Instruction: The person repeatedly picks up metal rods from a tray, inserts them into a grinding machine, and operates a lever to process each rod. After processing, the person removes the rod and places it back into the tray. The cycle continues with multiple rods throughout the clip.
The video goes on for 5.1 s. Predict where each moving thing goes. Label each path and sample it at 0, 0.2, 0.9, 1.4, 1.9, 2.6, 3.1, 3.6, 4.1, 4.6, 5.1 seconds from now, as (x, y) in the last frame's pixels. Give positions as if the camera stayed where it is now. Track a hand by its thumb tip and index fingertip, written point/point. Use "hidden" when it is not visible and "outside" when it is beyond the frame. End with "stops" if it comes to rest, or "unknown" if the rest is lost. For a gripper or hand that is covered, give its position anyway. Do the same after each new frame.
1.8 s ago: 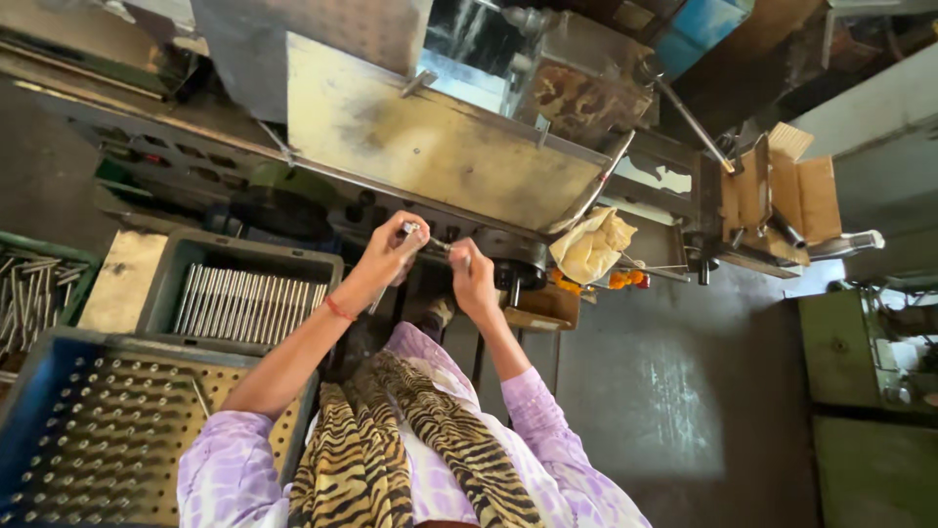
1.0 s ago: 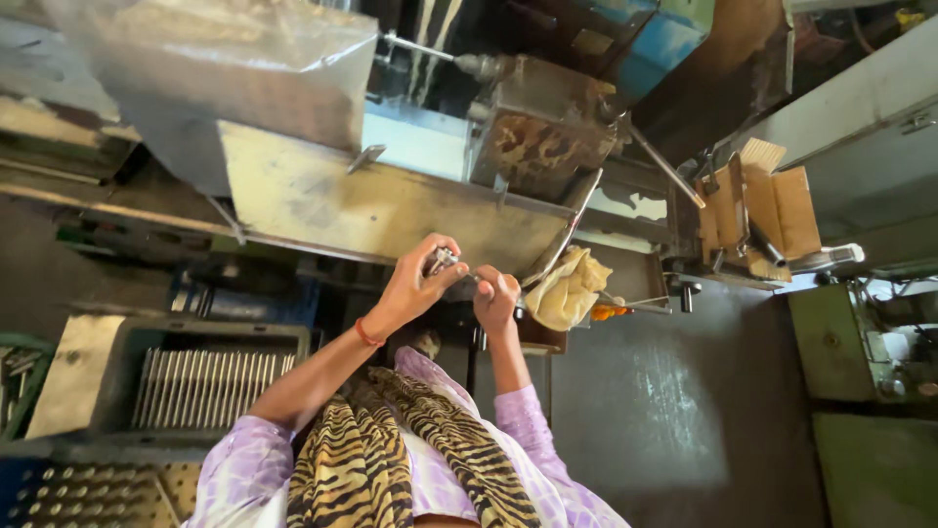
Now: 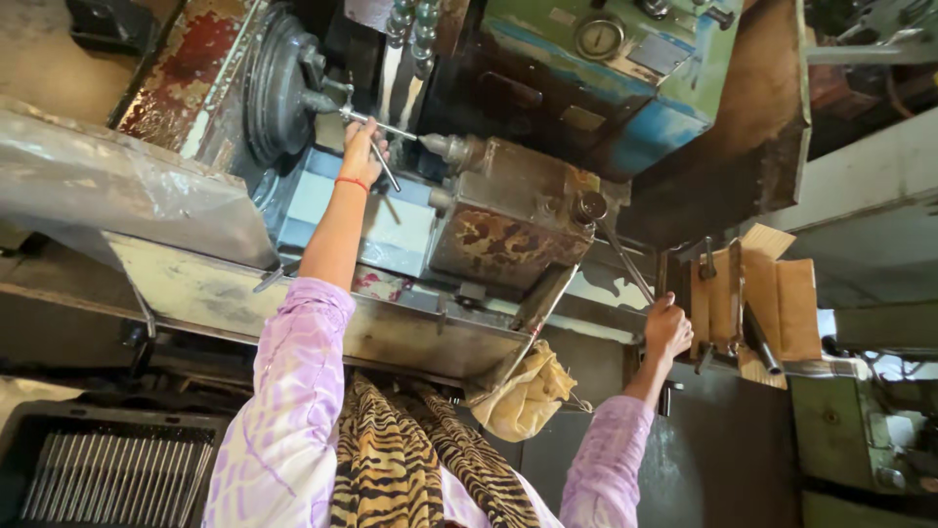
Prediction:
steel rod: (383, 164) (384, 164) (383, 124) (387, 126) (387, 126) (377, 125) (377, 125) hidden hidden hidden hidden
steel rod: (381, 126) (374, 142) (364, 126) (363, 125) (363, 125) (358, 223) (163, 414) (111, 478) (88, 515) (70, 525) outside
ring-shaped metal clamp with screw: (368, 134) (351, 121) (348, 113) (350, 112) (350, 112) (338, 121) hidden hidden hidden hidden hidden
ring-shaped metal clamp with screw: (347, 111) (347, 114) (324, 127) (325, 127) (325, 125) (355, 186) (213, 373) (120, 467) (97, 504) (81, 513) (74, 521)
left hand: (380, 97)/(374, 102) (370, 95)/(366, 105) (362, 94)/(345, 97) (364, 94)/(343, 95) (365, 92)/(340, 91) (380, 201)/(377, 218) (224, 380)/(192, 389) (126, 451)/(121, 488) (94, 491)/outside (77, 499)/outside (64, 503)/outside
right hand: (672, 284)/(668, 308) (676, 281)/(671, 305) (669, 289)/(663, 308) (668, 294)/(666, 311) (661, 300)/(669, 304) (538, 409)/(535, 407) (443, 403)/(440, 399) (141, 470)/(147, 481) (108, 505)/(108, 521) (83, 514)/outside (63, 519)/(50, 527)

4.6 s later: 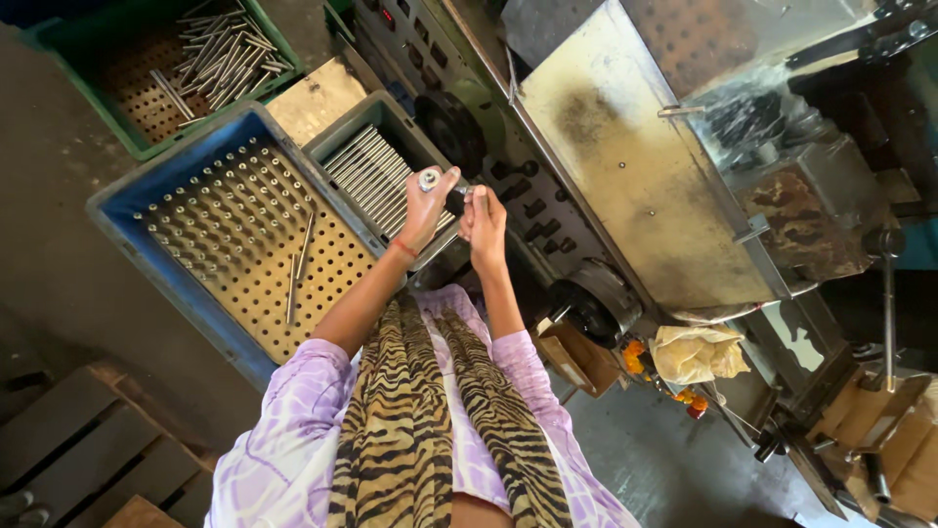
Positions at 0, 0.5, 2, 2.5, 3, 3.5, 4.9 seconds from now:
steel rod: (428, 182) (425, 183) (436, 229) (437, 229) hidden hidden hidden
ring-shaped metal clamp with screw: (431, 180) (426, 182) (553, 271) (550, 272) (551, 279) (552, 278) (543, 290)
left hand: (458, 165)/(439, 193) (454, 162)/(434, 189) (473, 239)/(448, 208) (464, 248)/(443, 226) (420, 153)/(430, 160) (443, 164)/(442, 169) (453, 213)/(455, 212)
right hand: (481, 174)/(466, 192) (476, 166)/(454, 167) (572, 280)/(570, 276) (569, 282)/(569, 278) (569, 289)/(568, 285) (570, 289)/(570, 285) (557, 296)/(561, 292)

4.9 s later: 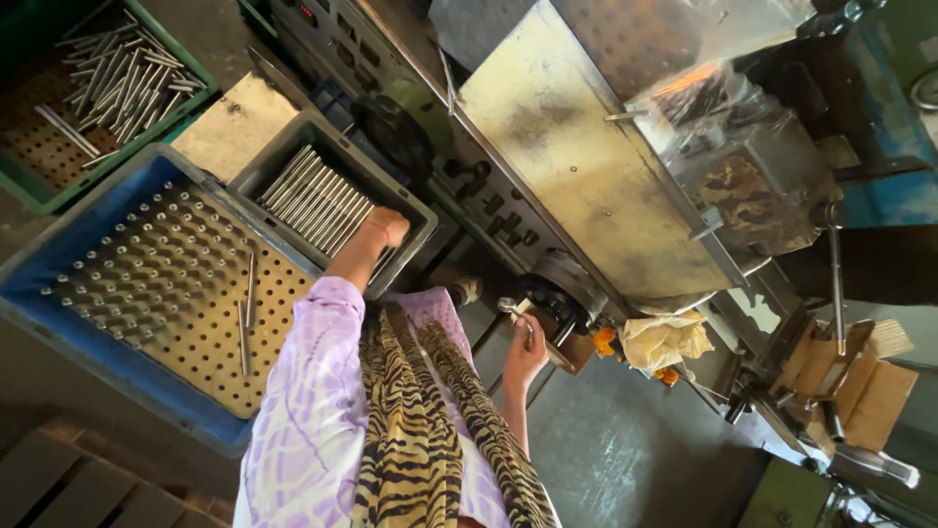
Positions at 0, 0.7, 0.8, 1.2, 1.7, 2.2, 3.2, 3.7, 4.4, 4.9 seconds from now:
steel rod: (242, 337) (242, 337) (242, 337) (242, 337) (242, 337) (236, 330) (479, 259) (517, 274) (524, 274) (588, 254)
ring-shaped metal clamp with screw: (509, 307) (504, 304) (502, 304) (507, 303) (501, 317) (477, 298) (496, 261) (528, 279) (575, 257) (614, 255)
left hand: (405, 235)/(408, 232) (331, 159)/(327, 153) (342, 180)/(337, 178) (374, 198)/(374, 186) (359, 211)/(362, 196) (265, 291)/(253, 295) (502, 277)/(505, 254) (547, 302)/(545, 277) (588, 273)/(557, 276) (627, 279)/(598, 274)
right hand: (523, 313)/(527, 307) (518, 311)/(521, 307) (517, 310)/(522, 305) (522, 310)/(528, 303) (517, 322)/(521, 316) (492, 300)/(494, 294) (526, 293)/(526, 280) (572, 288)/(539, 294) (587, 291)/(603, 295) (622, 294)/(624, 289)

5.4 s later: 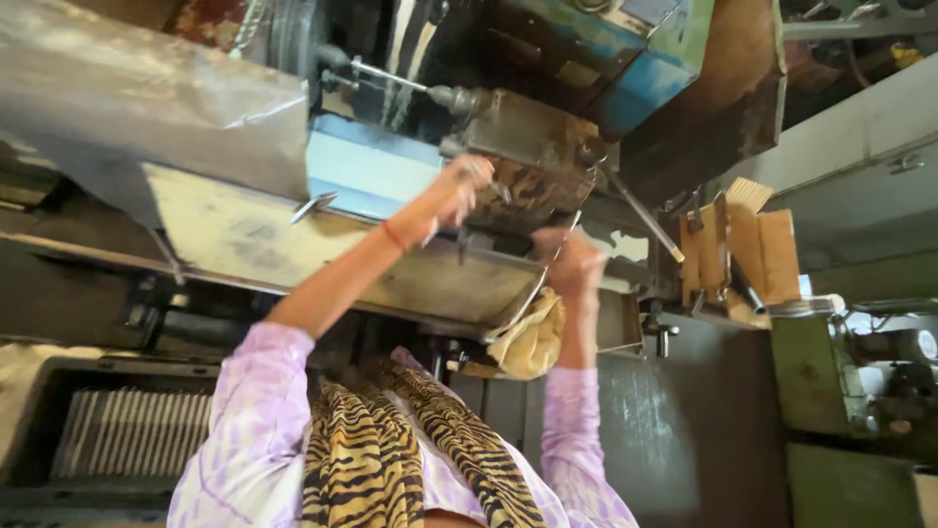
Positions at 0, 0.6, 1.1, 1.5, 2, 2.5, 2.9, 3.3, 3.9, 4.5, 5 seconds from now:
steel rod: (390, 76) (390, 76) (392, 76) (384, 94) (374, 82) (378, 83) (396, 105) (267, 283) (151, 395) (107, 452) (205, 465)
steel rod: (466, 205) (394, 113) (399, 109) (364, 86) (393, 77) (393, 77) (400, 82) (400, 82) hidden hidden hidden
ring-shaped metal clamp with screw: (356, 65) (356, 65) (356, 65) (363, 73) (340, 76) (340, 73) (380, 66) (255, 260) (157, 387) (111, 440) (223, 363)
ring-shaped metal clamp with screw: (472, 173) (413, 131) (368, 98) (335, 74) (364, 64) (360, 64) hidden hidden hidden hidden hidden
left hand: (486, 174)/(480, 176) (402, 55)/(381, 46) (391, 47)/(382, 54) (382, 49)/(355, 46) (382, 49)/(355, 45) (379, 45)/(354, 48) (408, 74)/(404, 80) (277, 245)/(273, 270) (166, 360)/(174, 395) (111, 407)/(133, 433) (204, 460)/(207, 451)
right hand: (546, 247)/(546, 239) (668, 221)/(663, 246) (673, 222)/(667, 241) (677, 219)/(670, 239) (667, 229)/(662, 247) (659, 253)/(680, 246) (541, 353)/(539, 359) (513, 350)/(509, 356) (187, 364)/(191, 378) (113, 445)/(116, 427) (244, 377)/(247, 363)

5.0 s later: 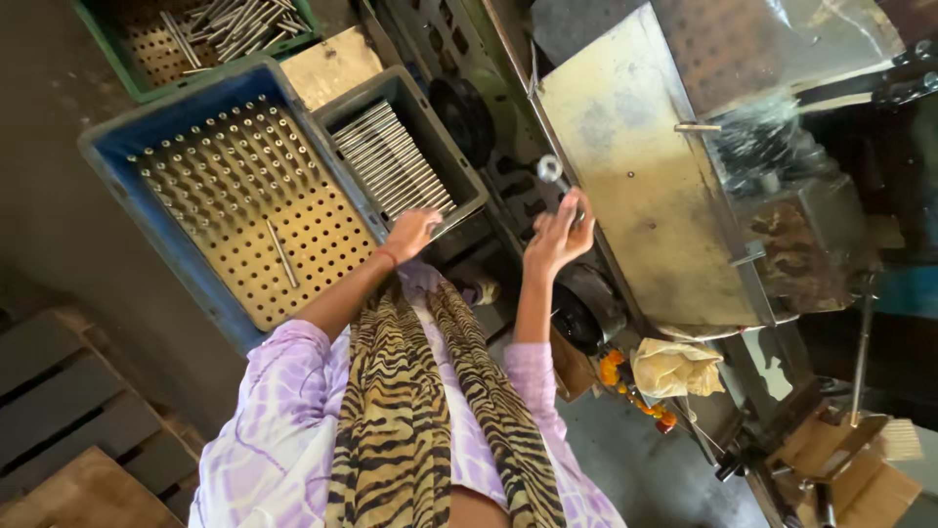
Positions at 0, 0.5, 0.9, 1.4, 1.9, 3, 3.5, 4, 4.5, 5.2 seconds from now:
steel rod: (281, 254) (277, 244) (294, 255) (311, 237) (437, 218) (442, 246) (490, 241) (471, 252) (505, 252) (451, 242)
ring-shaped metal clamp with screw: (551, 172) (536, 239) (507, 237) (476, 237) (463, 205) (488, 222) (503, 239) (512, 229) (526, 248) (493, 211)
left hand: (442, 218)/(448, 214) (305, 221)/(283, 214) (293, 224)/(278, 229) (325, 228)/(313, 234) (443, 225)/(450, 189) (496, 223)/(486, 228) (522, 260)/(516, 244) (525, 247)/(527, 239) (544, 267)/(539, 255) (501, 218)/(499, 214)
right hand: (573, 193)/(573, 186) (553, 256)/(554, 250) (526, 252)/(527, 246) (495, 252)/(496, 244) (492, 228)/(487, 215) (502, 249)/(513, 247) (531, 275)/(534, 263) (516, 275)/(520, 282) (550, 305)/(559, 311) (565, 283)/(574, 271)

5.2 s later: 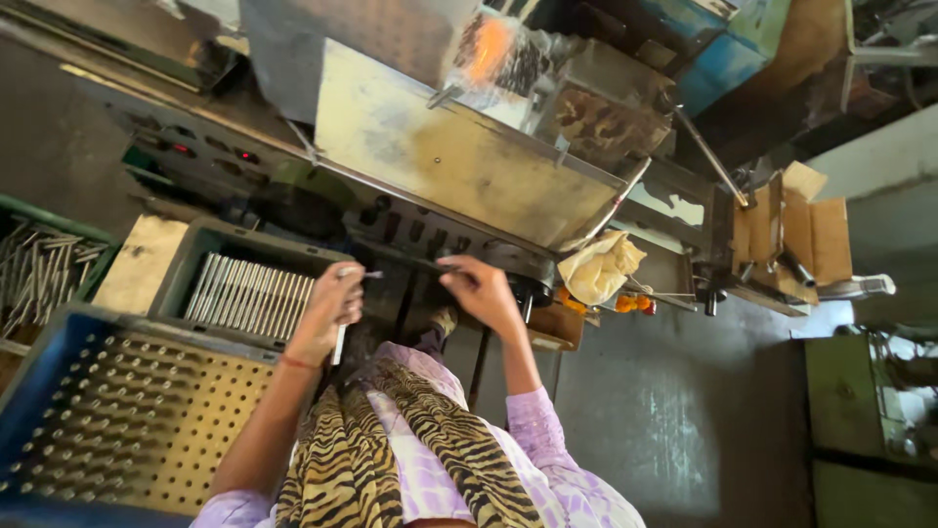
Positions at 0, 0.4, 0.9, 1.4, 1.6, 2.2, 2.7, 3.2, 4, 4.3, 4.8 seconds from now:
steel rod: hidden hidden hidden hidden (507, 17) (507, 17) (502, 20) (503, 26) (527, 19) (494, 25) (492, 19)
steel rod: (342, 323) (330, 265) (488, 132) (515, 66) (511, 63) (508, 59) (505, 62) (509, 51) (514, 21) (506, 25) (504, 19)
ring-shaped metal clamp with screw: (352, 273) (337, 222) (503, 91) hidden hidden hidden hidden hidden outside (483, 8) (479, 3)
ring-shaped metal clamp with screw: hidden hidden hidden hidden hidden hidden hidden (478, 6) outside (470, 10) (465, 7)
left hand: (361, 273)/(359, 271) (347, 219)/(340, 219) (515, 94)/(506, 98) (524, 10)/(512, 10) (517, 5)/(502, 7) (514, 6)/(508, 4) (506, 15)/(500, 9) (513, 6)/outside (536, 7)/outside (513, 10)/outside outside
right hand: (446, 282)/(446, 267) (594, 257)/(605, 252) (585, 253)/(588, 254) (747, 169)/(757, 189) (741, 167)/(732, 193) (745, 172)/(734, 197) (747, 175)/(733, 198) (739, 182)/(727, 201) (751, 175)/(736, 195) (750, 178)/(733, 199) (742, 183)/(730, 199)

